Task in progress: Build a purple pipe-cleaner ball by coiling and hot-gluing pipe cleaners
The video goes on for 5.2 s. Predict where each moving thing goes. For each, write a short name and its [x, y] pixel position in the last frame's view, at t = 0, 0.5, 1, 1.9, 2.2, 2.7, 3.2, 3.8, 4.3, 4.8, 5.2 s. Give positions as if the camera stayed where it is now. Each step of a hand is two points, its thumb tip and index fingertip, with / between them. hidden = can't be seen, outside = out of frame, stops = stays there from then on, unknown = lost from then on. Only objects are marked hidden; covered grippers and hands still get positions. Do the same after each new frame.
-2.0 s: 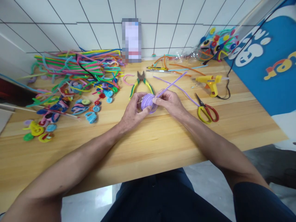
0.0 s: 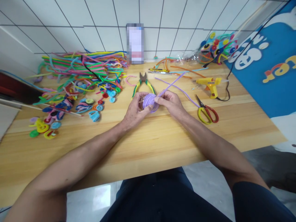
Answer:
yellow hot glue gun: [210, 84] [210, 84] [211, 82] [181, 92] [178, 93] [174, 96] stops
right hand: [152, 99]/[157, 99] [164, 83]/[165, 93] [210, 91]/[218, 87] [172, 99]/[179, 103] [171, 100]/[178, 104] [169, 103]/[171, 103] [171, 102]/[173, 104] [172, 103]/[174, 105] [172, 103]/[174, 105] [174, 103]/[176, 105] [173, 104]/[177, 106]

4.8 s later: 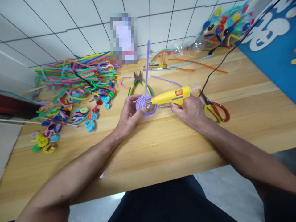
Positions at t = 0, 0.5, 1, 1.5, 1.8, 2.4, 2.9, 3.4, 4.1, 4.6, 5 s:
yellow hot glue gun: [175, 97] [175, 97] [175, 97] [175, 97] [180, 94] [225, 67] [220, 75] stops
right hand: [173, 104]/[176, 106] [172, 104]/[177, 106] [173, 104]/[176, 107] [174, 104]/[176, 106] [171, 101]/[176, 103] [216, 75]/[220, 72] [222, 77]/[228, 74] [146, 96]/[153, 95] [148, 102]/[156, 100] stops

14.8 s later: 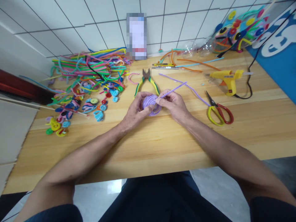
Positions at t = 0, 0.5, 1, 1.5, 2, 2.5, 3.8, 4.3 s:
left hand: [156, 106]/[151, 96] [156, 106]/[151, 97] [155, 103]/[149, 96] [150, 99]/[144, 94] [150, 100]/[145, 94] [151, 100]/[145, 94] [152, 105]/[150, 95] [153, 105]/[150, 95]
right hand: [154, 100]/[159, 99] [154, 100]/[159, 99] [153, 99]/[158, 99] [153, 108]/[155, 99] [153, 108]/[156, 100] [153, 108]/[155, 99] [155, 98]/[158, 97] [154, 99]/[158, 99]

